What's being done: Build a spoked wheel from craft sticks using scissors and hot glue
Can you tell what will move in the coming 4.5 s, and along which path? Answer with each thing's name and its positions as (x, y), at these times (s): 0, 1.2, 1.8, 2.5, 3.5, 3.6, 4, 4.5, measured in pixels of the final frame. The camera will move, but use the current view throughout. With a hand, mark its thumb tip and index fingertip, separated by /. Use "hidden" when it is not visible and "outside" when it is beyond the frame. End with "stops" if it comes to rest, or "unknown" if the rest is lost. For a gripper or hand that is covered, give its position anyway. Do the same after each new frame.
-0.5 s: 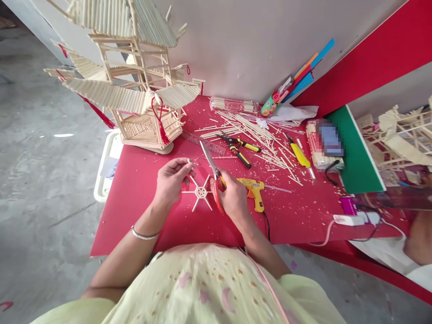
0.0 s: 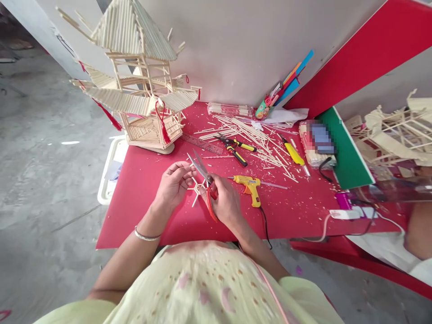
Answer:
scissors with red and yellow handles: (209, 180) (206, 184) (204, 177) (209, 175) (209, 172) (209, 173) (209, 176) (295, 197)
short craft stick piece: (191, 166) (193, 174) (193, 168) (200, 167) (198, 165) (198, 166) (199, 164) (191, 164)
left hand: (192, 168)/(188, 166) (198, 175)/(195, 176) (197, 169)/(194, 170) (204, 166)/(200, 166) (203, 165)/(199, 166) (203, 166)/(199, 166) (203, 166)/(200, 167) (193, 166)/(190, 168)
right hand: (203, 188)/(208, 175) (204, 193)/(206, 179) (203, 186)/(203, 176) (206, 182)/(207, 177) (207, 182)/(208, 172) (206, 183)/(207, 173) (206, 184)/(206, 180) (286, 198)/(298, 201)

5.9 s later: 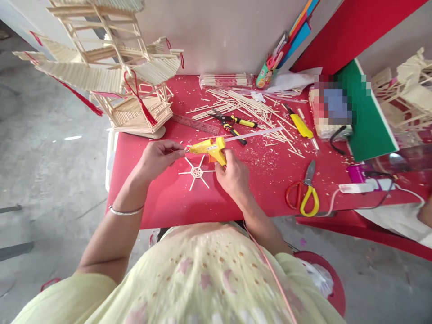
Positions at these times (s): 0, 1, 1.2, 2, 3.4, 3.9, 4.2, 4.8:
yellow hot glue gun: (212, 148) (226, 157) (224, 152) (296, 151) (221, 156) (229, 160) (230, 162) (230, 164)
short craft stick piece: (186, 149) (189, 156) (190, 154) (183, 155) (186, 155) (193, 160) stops
left hand: (186, 154)/(184, 151) (189, 160)/(189, 160) (191, 158)/(189, 157) (186, 159)/(183, 156) (189, 156)/(187, 158) (192, 160)/(194, 162) (190, 163)/(195, 166) (191, 164)/(196, 167)
right hand: (218, 164)/(220, 153) (218, 168)/(231, 162) (213, 167)/(225, 160) (279, 158)/(290, 158) (214, 166)/(227, 161) (226, 168)/(235, 165) (226, 171)/(236, 167) (227, 172)/(236, 169)

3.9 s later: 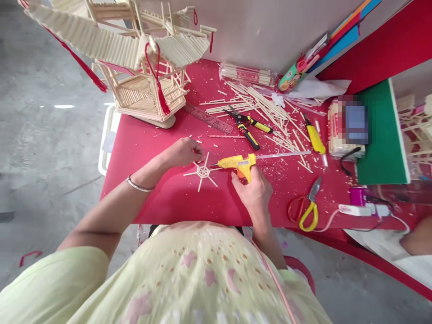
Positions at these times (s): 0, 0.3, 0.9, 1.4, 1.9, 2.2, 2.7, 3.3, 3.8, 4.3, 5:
scissors with red and yellow handles: (310, 200) (310, 200) (310, 200) (310, 200) (313, 204) (312, 203) (248, 196) (213, 166) (212, 160) (214, 159) (223, 160)
yellow hot glue gun: (240, 165) (240, 166) (239, 168) (258, 170) (260, 174) stops
short craft stick piece: (203, 158) (204, 158) (206, 158) (208, 158) (220, 160) (218, 166) (217, 165) (202, 156) (202, 149) (203, 147) (200, 141)
left hand: (201, 159)/(202, 161) (199, 161)/(203, 165) (200, 162)/(204, 166) (204, 157)/(207, 158) (222, 166)/(218, 161) (221, 173)/(217, 165) (221, 173)/(217, 167) (206, 157)/(208, 157) (207, 149)/(207, 149) (206, 147)/(207, 146) (202, 143)/(199, 143)
right hand: (236, 173)/(245, 171) (235, 175)/(245, 173) (236, 177)/(245, 175) (251, 177)/(259, 178) (303, 204)/(316, 201) (301, 210)/(321, 207) (235, 203)/(249, 182) (212, 177)/(216, 160) (212, 169)/(212, 159) (212, 169)/(214, 156) (218, 170)/(220, 156)

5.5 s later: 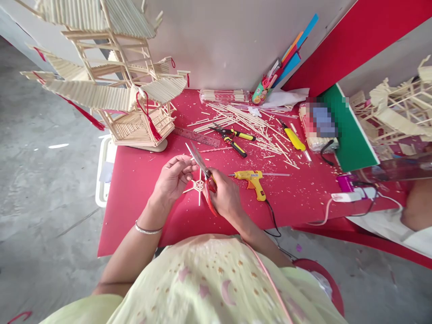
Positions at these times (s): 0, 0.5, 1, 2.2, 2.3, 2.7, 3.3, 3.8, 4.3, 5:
scissors with red and yellow handles: (207, 174) (206, 174) (204, 173) (204, 176) (205, 176) (206, 173) (297, 185) (298, 185) (297, 195) (297, 195)
short craft stick piece: (192, 159) (192, 163) (192, 163) (193, 165) (195, 165) (197, 167) (191, 156) (196, 174) (195, 178) (196, 178)
left hand: (191, 161)/(188, 160) (196, 163)/(196, 163) (195, 161)/(196, 162) (195, 163)/(197, 163) (196, 163)/(198, 163) (198, 165)/(200, 164) (193, 158)/(191, 159) (197, 177)/(196, 177) (196, 180)/(196, 180) (195, 181)/(194, 183)
right hand: (205, 184)/(206, 170) (205, 184)/(207, 168) (204, 182)/(205, 168) (203, 182)/(204, 173) (203, 182)/(204, 175) (203, 180)/(205, 173) (287, 183)/(297, 185) (285, 191)/(293, 184) (212, 194)/(209, 191) (213, 193)/(210, 191)

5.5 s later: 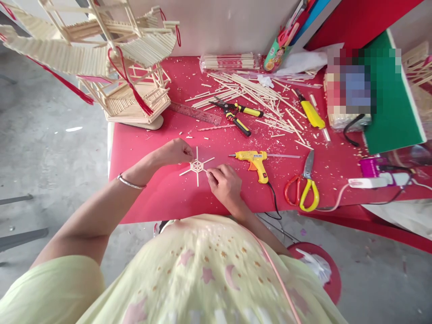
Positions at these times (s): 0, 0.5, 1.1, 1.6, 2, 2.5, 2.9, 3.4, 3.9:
scissors with red and yellow handles: (305, 178) (305, 178) (306, 177) (303, 177) (309, 176) (283, 163) (213, 160) (212, 159) (215, 160)
short craft stick piece: (193, 158) (199, 149) (202, 148) (199, 148) (192, 144) (204, 143) (195, 150) (193, 140) (189, 140)
left hand: (191, 161)/(192, 163) (199, 153)/(196, 154) (201, 154)/(203, 150) (200, 153)/(200, 152) (199, 150)/(197, 151) (206, 150)/(204, 147) (200, 148)/(201, 149) (195, 142)/(196, 143) (192, 139)/(191, 143)
right hand: (209, 174)/(207, 171) (253, 167)/(252, 160) (301, 182)/(313, 174) (295, 185)/(318, 176) (302, 187)/(321, 179) (262, 174)/(285, 151) (207, 171)/(216, 150) (208, 168)/(209, 151) (212, 171)/(213, 153)

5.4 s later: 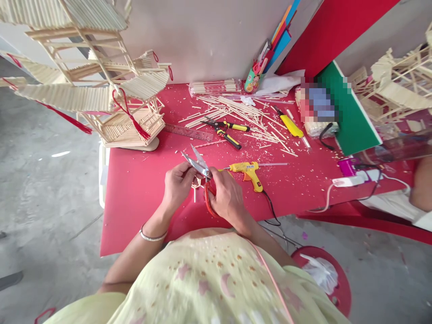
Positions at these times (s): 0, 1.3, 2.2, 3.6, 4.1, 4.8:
scissors with red and yellow handles: (208, 176) (205, 171) (203, 173) (213, 168) (308, 203) (295, 194)
short craft stick piece: (194, 168) (191, 162) (190, 161) (189, 156) (185, 159) (190, 175)
left hand: (199, 168)/(202, 170) (194, 162)/(198, 166) (192, 163)/(198, 165) (194, 159)/(194, 158) (189, 163)/(187, 163) (192, 176)/(191, 177)
right hand: (208, 187)/(209, 169) (205, 181)/(206, 166) (203, 181)/(203, 170) (213, 174)/(213, 167) (298, 203)/(313, 202) (210, 192)/(208, 189)

